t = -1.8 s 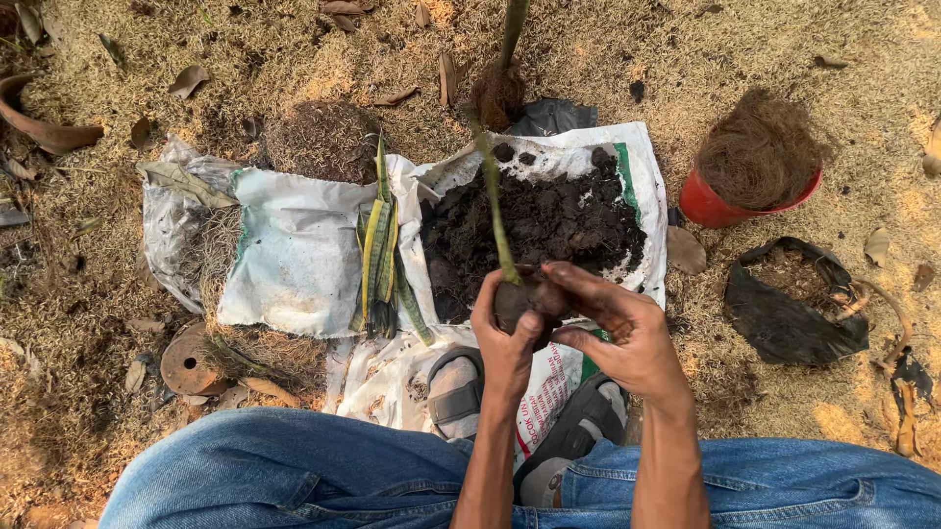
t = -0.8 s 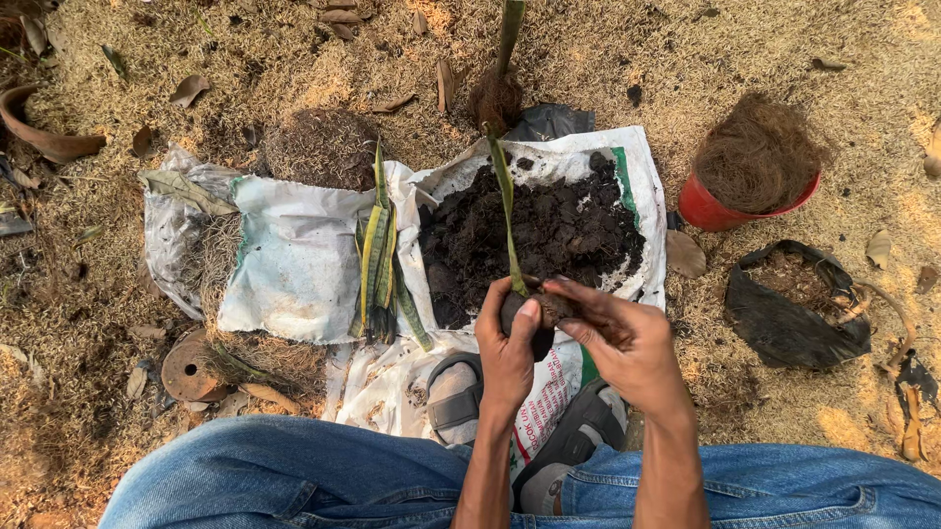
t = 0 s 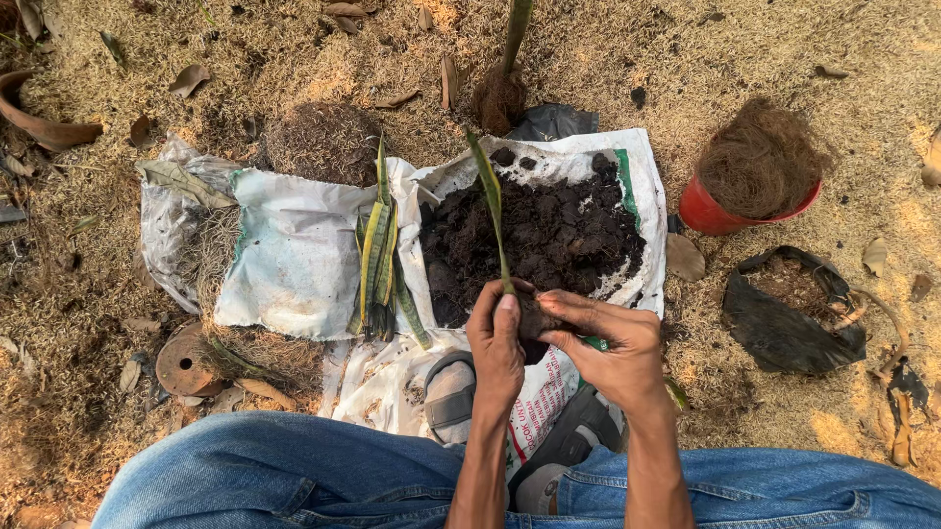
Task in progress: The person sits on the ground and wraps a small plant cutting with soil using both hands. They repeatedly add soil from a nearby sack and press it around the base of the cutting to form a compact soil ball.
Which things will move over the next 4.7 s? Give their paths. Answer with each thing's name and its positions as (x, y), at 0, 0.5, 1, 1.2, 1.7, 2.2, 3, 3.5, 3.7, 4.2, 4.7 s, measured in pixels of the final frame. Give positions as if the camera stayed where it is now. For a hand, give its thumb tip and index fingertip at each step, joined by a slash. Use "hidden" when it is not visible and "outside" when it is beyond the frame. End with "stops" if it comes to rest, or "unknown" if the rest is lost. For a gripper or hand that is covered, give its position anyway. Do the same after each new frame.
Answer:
snake plant cutting with soil ball: (523, 309) (520, 309) (531, 305) (536, 304) (520, 307) (532, 303) (535, 312) (544, 313) (548, 317) (549, 322) (535, 313)
left hand: (512, 294)/(529, 288) (535, 300)/(529, 288) (506, 302)/(527, 280) (504, 291)/(530, 277) (509, 300)/(520, 283) (521, 297)/(526, 281) (515, 295)/(532, 287) (535, 307)/(544, 282) (533, 316)/(550, 283) (521, 308)/(538, 274) (504, 292)/(529, 285)
right hand: (547, 335)/(548, 300) (549, 331)/(550, 293) (549, 319)/(548, 273) (550, 319)/(549, 281) (545, 324)/(554, 268) (536, 336)/(549, 282) (530, 339)/(543, 289) (546, 348)/(553, 285) (552, 349)/(559, 284) (558, 343)/(565, 285) (538, 352)/(555, 289)

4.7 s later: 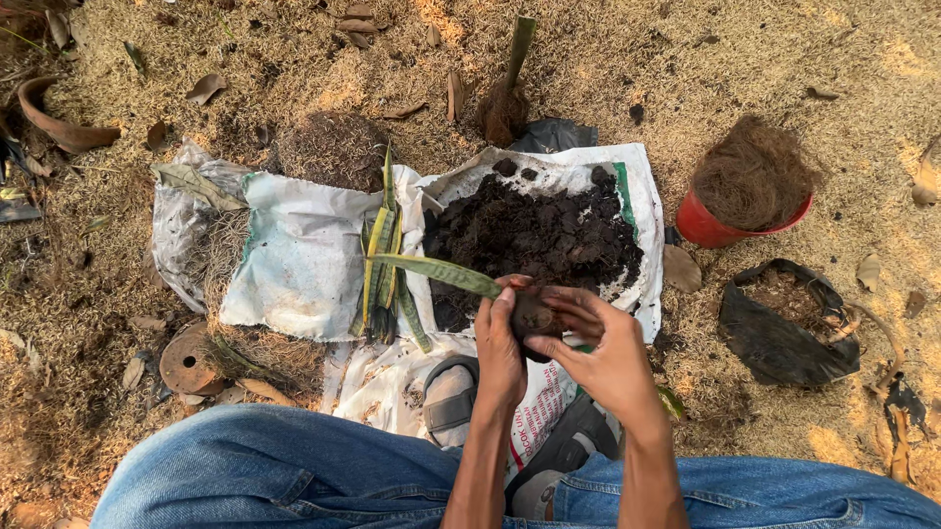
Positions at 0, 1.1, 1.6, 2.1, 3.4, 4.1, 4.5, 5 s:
snake plant cutting with soil ball: (529, 313) (530, 326) (535, 335) (532, 322) (547, 327) (538, 327) (543, 326) (531, 325)
left hand: (500, 293)/(524, 286) (517, 296)/(532, 297) (524, 300)/(537, 308) (489, 291)/(536, 293) (557, 339)/(558, 302) (574, 348)/(555, 295) (570, 337)/(555, 308) (491, 304)/(537, 293)
right hand: (532, 350)/(549, 290) (542, 339)/(555, 303) (542, 331)/(562, 294) (538, 338)/(559, 293) (613, 300)/(577, 299) (625, 311)/(647, 301) (618, 302)/(639, 293) (594, 298)/(616, 274)

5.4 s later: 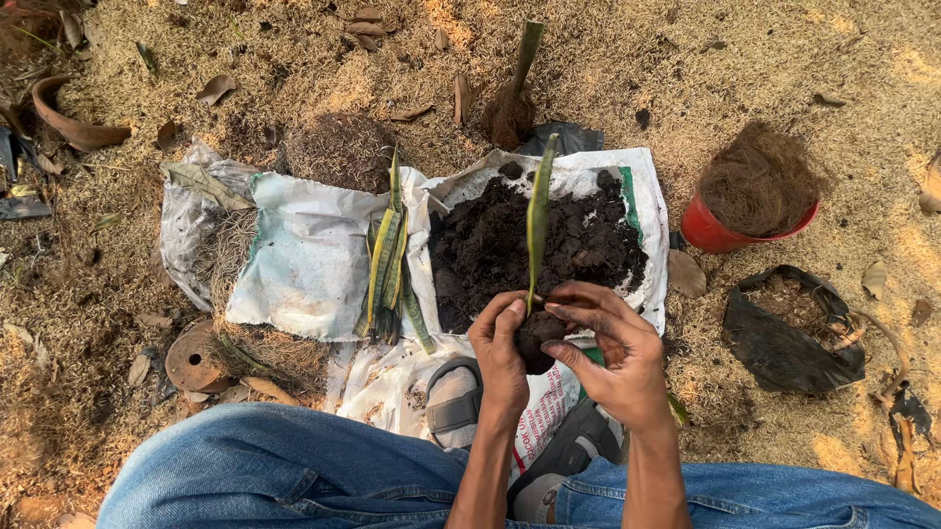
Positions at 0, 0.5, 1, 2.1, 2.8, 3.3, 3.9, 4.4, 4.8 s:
snake plant cutting with soil ball: (535, 331) (527, 320) (529, 313) (536, 315) (531, 311) (511, 308) (524, 320) (518, 332) (518, 326)
left hand: (516, 306)/(534, 303) (488, 299)/(530, 289) (526, 309)/(533, 290) (538, 311)/(541, 292) (507, 308)/(529, 293) (525, 308)/(516, 285) (505, 309)/(524, 293) (508, 317)/(511, 297) (508, 308)/(519, 299)
right hand: (545, 351)/(548, 310) (559, 331)/(560, 306) (536, 340)/(541, 303) (554, 337)/(559, 305) (544, 325)/(559, 284) (539, 337)/(554, 291) (535, 335)/(539, 316) (542, 325)/(548, 277) (526, 323)/(529, 274)

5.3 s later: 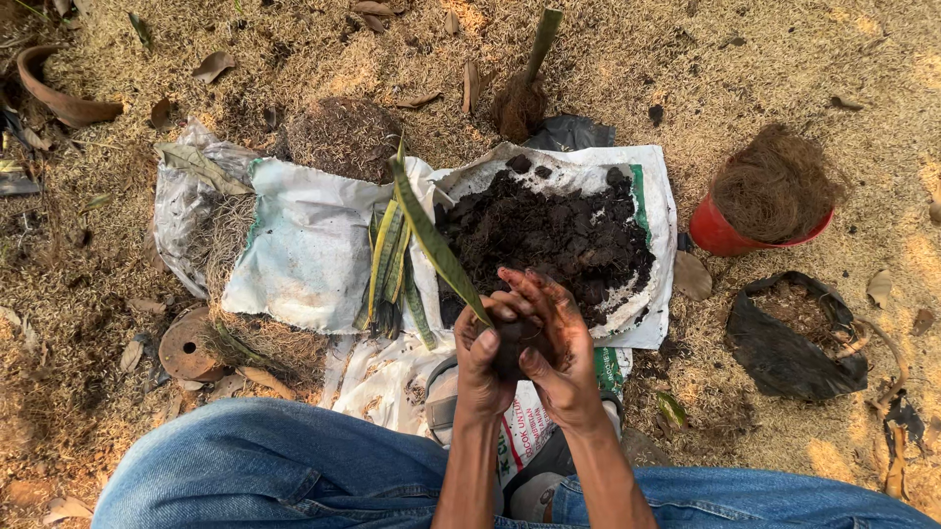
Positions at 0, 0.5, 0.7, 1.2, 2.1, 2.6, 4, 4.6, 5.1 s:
snake plant cutting with soil ball: (513, 338) (523, 333) (539, 323) (541, 350) (534, 354) (540, 347) (548, 347) stops
left hand: (498, 337)/(510, 314) (507, 309)/(520, 305) (530, 312)/(541, 301) (523, 320)/(544, 319) (512, 319)/(520, 301) (510, 320)/(525, 297) (525, 323)/(542, 309) (548, 330)/(556, 299) (566, 353)/(558, 324)
right hand: (524, 351)/(533, 276) (531, 344)/(546, 281) (546, 334)/(558, 274) (548, 343)/(552, 278) (551, 347)/(573, 266) (558, 343)/(565, 272) (569, 341)/(599, 275) (575, 347)/(622, 290) (592, 342)/(620, 282)

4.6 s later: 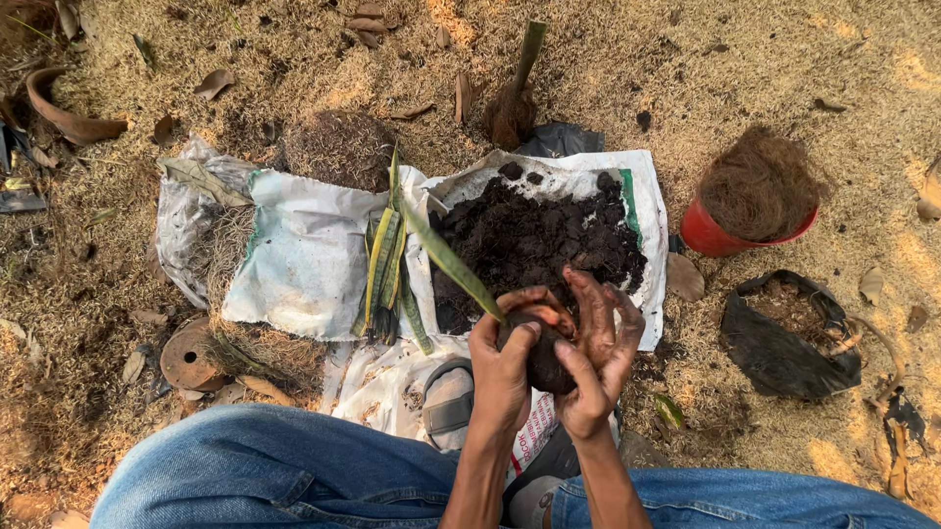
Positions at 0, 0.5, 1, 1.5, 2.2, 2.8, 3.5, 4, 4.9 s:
snake plant cutting with soil ball: (538, 348) (534, 347) (539, 353) (541, 353) (559, 347) (523, 360) (542, 351) (532, 341) (541, 339)
left hand: (534, 326)/(542, 296) (549, 346)/(544, 320) (547, 373)/(558, 297) (510, 320)/(532, 276) (532, 327)/(557, 283) (481, 322)/(533, 328) (524, 317)/(546, 316) (548, 340)/(541, 315) (522, 316)/(547, 289)
right hand: (559, 342)/(603, 284) (575, 335)/(601, 276) (558, 326)/(552, 280) (546, 325)/(541, 288) (594, 314)/(563, 275) (555, 352)/(518, 290) (574, 331)/(574, 284) (586, 323)/(571, 280) (573, 317)/(556, 289)

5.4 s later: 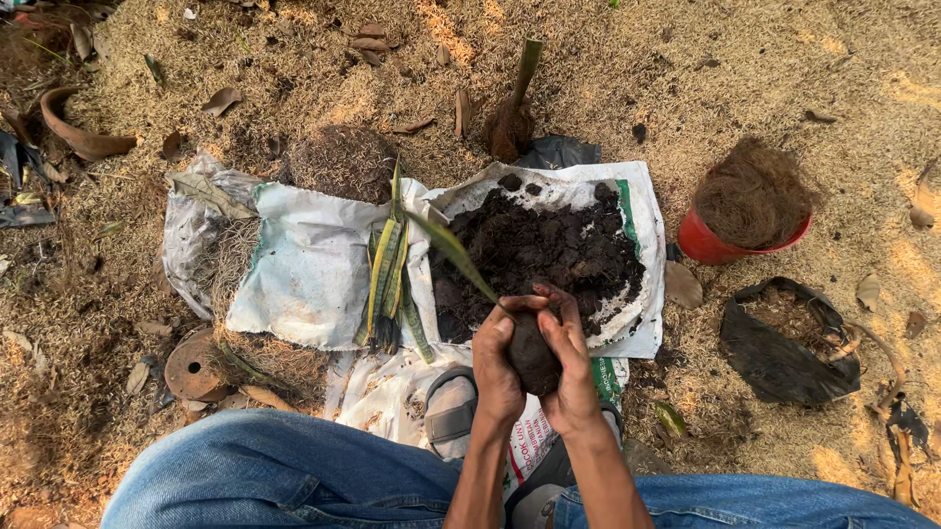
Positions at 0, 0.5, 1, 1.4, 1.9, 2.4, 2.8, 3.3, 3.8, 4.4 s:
snake plant cutting with soil ball: (529, 345) (529, 336) (531, 354) (523, 350) (545, 353) (558, 354) (538, 338) (538, 349) (547, 338) (435, 330)
left hand: (502, 320)/(536, 305) (484, 308)/(543, 313) (492, 312)/(536, 314) (504, 314)/(526, 312) (512, 321)/(542, 300) (535, 323)/(561, 305) (510, 307)/(542, 291) (516, 314)/(539, 302) (505, 305)/(537, 296) (367, 345)/(415, 299)
right hand: (551, 321)/(541, 288) (520, 344)/(558, 283) (566, 349)/(544, 291) (530, 339)/(562, 274) (572, 333)/(556, 282) (576, 317)/(565, 289) (533, 345)/(569, 283) (612, 333)/(598, 293) (657, 325)/(598, 297) (512, 300)/(517, 255)

